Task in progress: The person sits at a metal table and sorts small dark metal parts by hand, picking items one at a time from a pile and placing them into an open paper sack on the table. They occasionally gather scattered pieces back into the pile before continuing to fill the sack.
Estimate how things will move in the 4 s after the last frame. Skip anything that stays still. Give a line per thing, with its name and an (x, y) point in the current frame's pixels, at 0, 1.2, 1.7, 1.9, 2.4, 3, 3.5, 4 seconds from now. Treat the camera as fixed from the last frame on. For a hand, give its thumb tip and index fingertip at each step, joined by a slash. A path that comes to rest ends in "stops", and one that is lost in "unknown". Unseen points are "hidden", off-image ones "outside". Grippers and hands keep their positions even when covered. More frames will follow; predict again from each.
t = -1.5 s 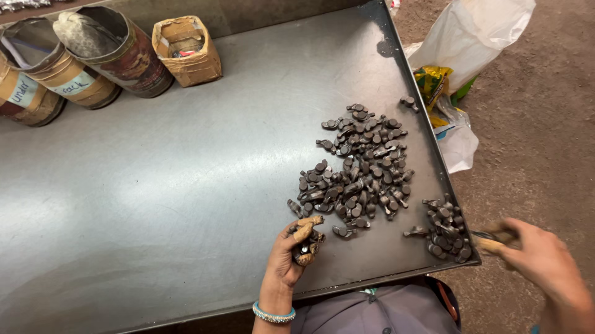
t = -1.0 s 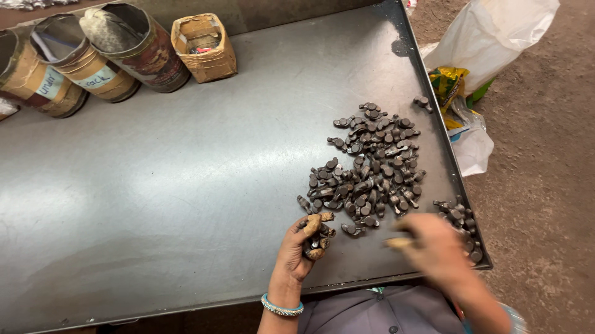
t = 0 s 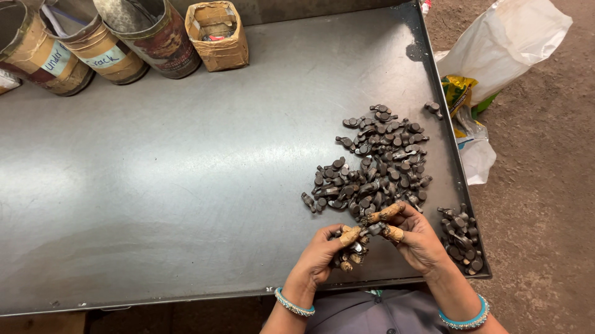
handful of dark metal parts: (348, 250) (341, 245) (338, 246) (339, 246) (322, 245) stops
small dark metal part: hidden (367, 191) (376, 216) (377, 219) (456, 241) hidden hidden hidden
small dark metal part: hidden hidden hidden hidden (368, 228) (367, 234) (378, 232) (384, 229)
left hand: (352, 235)/(356, 231) (335, 220)/(349, 222) (335, 223)/(342, 223) (337, 225)/(345, 224) (319, 224)/(332, 224) stops
right hand: (384, 225)/(383, 207) (372, 198)/(367, 176) (381, 222)/(392, 207) (384, 224)/(398, 206) (454, 243)/(455, 229) (369, 241)/(370, 228) (379, 232)/(384, 220) (393, 227)/(381, 216)

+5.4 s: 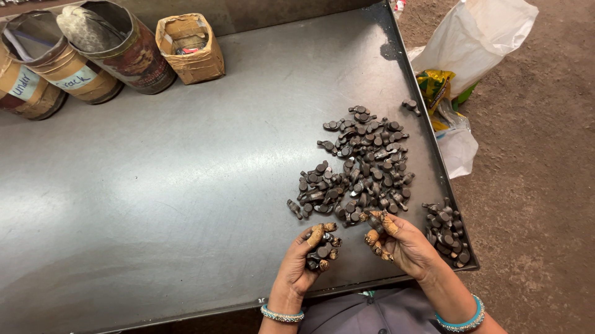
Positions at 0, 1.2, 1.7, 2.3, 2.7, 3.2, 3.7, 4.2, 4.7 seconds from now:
white and green sack: hidden hidden hidden hidden (375, 59) (375, 59) (375, 59) (373, 44) (353, 38)
handful of dark metal parts: (321, 250) (316, 250) (317, 250) (317, 249) (316, 248) (320, 244) (407, 149) (374, 122) hidden
small dark metal part: hidden hidden (366, 236) (369, 233) (367, 226) (360, 228) (434, 139) hidden hidden
left hand: (317, 232)/(324, 226) (311, 230)/(320, 226) (314, 229)/(320, 224) (313, 229)/(320, 223) (314, 227)/(318, 223) (317, 224)/(325, 221) (396, 114)/(405, 110) (397, 122)/(389, 112) (329, 50)/(303, 30)
right hand: (384, 216)/(368, 214) (366, 223)/(375, 203) (362, 244)/(370, 227) (380, 225)/(358, 217) (374, 222)/(356, 213) (369, 224)/(350, 216) (446, 135)/(440, 124) (434, 67)/(476, 39) (392, 43)/(416, 11)

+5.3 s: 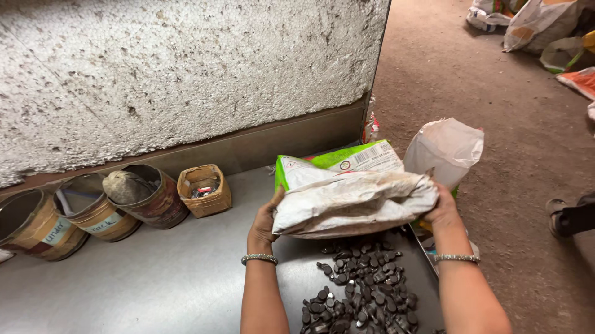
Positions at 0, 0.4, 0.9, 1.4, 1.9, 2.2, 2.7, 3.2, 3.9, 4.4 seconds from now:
white and green sack: (349, 193) (352, 196) (335, 185) (338, 187) (339, 188) (336, 190) (337, 192) (343, 200) stops
pile of dark metal parts: (364, 289) (364, 289) (353, 314) (337, 331) outside outside outside outside outside (316, 325)
left hand: (286, 168)/(311, 172) (319, 201)/(290, 173) (310, 151)/(310, 127) (312, 161)/(309, 131) (321, 168)/(313, 131) (340, 214)/(344, 197) (327, 230)/(329, 172) (315, 283)/(319, 251) outside outside/(307, 325)
right hand: (419, 158)/(397, 159) (409, 215)/(403, 195) (362, 271)/(361, 247) (319, 285)/(327, 265) (296, 326)/(293, 287) outside/(399, 289) outside/(370, 320) outside outside/(386, 327) outside

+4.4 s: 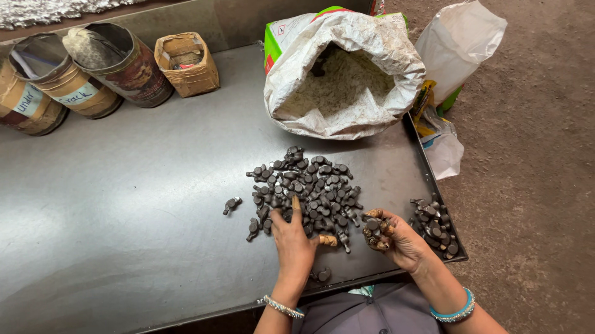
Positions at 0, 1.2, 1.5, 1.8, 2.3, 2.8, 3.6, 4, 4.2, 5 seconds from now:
small dark metal part: (374, 226) (423, 196) hidden hidden hidden hidden hidden hidden hidden hidden
small dark metal part: hidden hidden hidden (364, 185) (345, 221) (344, 233) (350, 235) hidden hidden hidden
small dark metal part: hidden hidden hidden hidden hidden hidden hidden (347, 232) (347, 232) (363, 243)
handful of dark metal parts: hidden hidden hidden hidden hidden hidden hidden (318, 258) (304, 255) (314, 248)
left hand: (320, 240)/(296, 201) (331, 256)/(316, 234) (329, 248)/(317, 231) (331, 239)/(319, 222) (340, 231)/(328, 207) (328, 238)/(325, 227) (334, 235)/(333, 234) (316, 235)/(328, 246) (322, 246)/(315, 240) (327, 248)/(316, 233)
right hand: (381, 218)/(363, 211) (417, 200)/(422, 185) (382, 194)/(383, 176) (370, 189)/(364, 171) (358, 227)/(360, 211) (357, 236)/(352, 220) (361, 221)/(351, 233) (358, 246)/(361, 230) (350, 244)/(348, 225) (369, 248)/(367, 233)

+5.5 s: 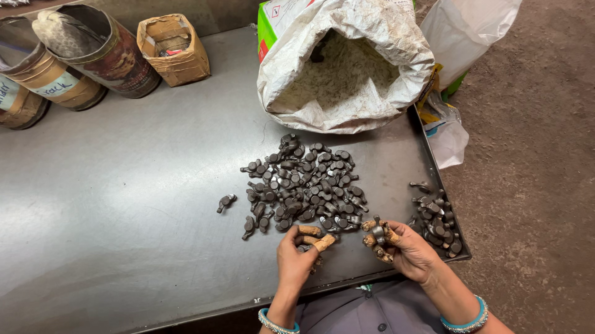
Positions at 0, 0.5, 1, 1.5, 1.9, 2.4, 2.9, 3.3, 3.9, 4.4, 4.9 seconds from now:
small dark metal part: (378, 232) (409, 239) hidden hidden hidden hidden hidden hidden hidden hidden hidden
small dark metal part: hidden hidden hidden (354, 225) (355, 233) (348, 236) (350, 237) (350, 238) (480, 251) hidden hidden
handful of dark metal parts: (308, 246) (297, 245) (292, 242) (313, 245) (327, 245) (329, 258) (335, 265) (334, 264) (307, 243) stops
left hand: (319, 243)/(313, 232) (316, 240)/(308, 232) (308, 239)/(303, 229) (335, 240)/(330, 228) (350, 242)/(347, 227) (336, 237)/(344, 234) (337, 234)/(353, 244) (338, 235)/(353, 242) (324, 240)/(318, 229) stops
right hand: (384, 227)/(369, 223) (419, 238)/(398, 230) (505, 252)/(509, 239) (367, 226)/(370, 214) (373, 238)/(375, 228) (363, 242)/(356, 218) (362, 230)/(353, 220) (365, 233)/(356, 221) (482, 251)/(485, 244) (351, 235)/(343, 214) (359, 239)/(343, 222)

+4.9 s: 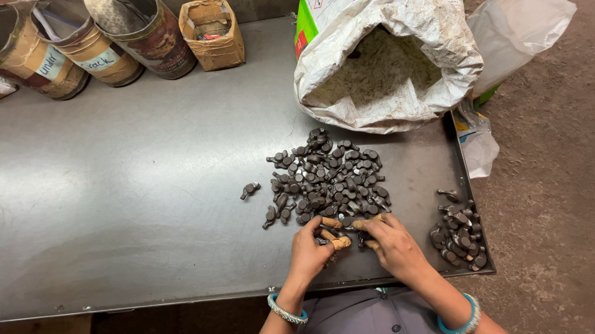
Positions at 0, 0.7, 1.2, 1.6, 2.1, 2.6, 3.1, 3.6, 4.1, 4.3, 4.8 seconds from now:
small dark metal part: (363, 238) (385, 237) hidden hidden hidden hidden hidden hidden hidden hidden hidden
small dark metal part: hidden hidden hidden (356, 232) (356, 232) (356, 232) (356, 232) (356, 232) (375, 227) (379, 228) (402, 227)
handful of dark metal parts: (324, 238) (333, 239) (323, 243) (316, 243) (319, 243) (326, 241) (329, 243) (318, 243) (313, 239) (318, 239) (300, 239)
left hand: (338, 241)/(333, 226) (350, 237)/(342, 222) (320, 216)/(334, 228) (326, 234)/(333, 227) (335, 235)/(342, 228) (343, 236)/(350, 229) (345, 235)/(352, 230) (311, 213)/(328, 226) (305, 212)/(320, 218) (313, 213)/(327, 220) (290, 216)/(308, 220)
right hand: (375, 242)/(361, 223) (392, 231)/(381, 221) (369, 233)/(354, 217) (383, 248)/(376, 228) (385, 237)/(385, 215) (395, 226)/(389, 213) (395, 227)/(390, 216) (359, 241)/(365, 216) (375, 234)/(387, 213) (382, 235)/(396, 214) (411, 227)/(403, 211)

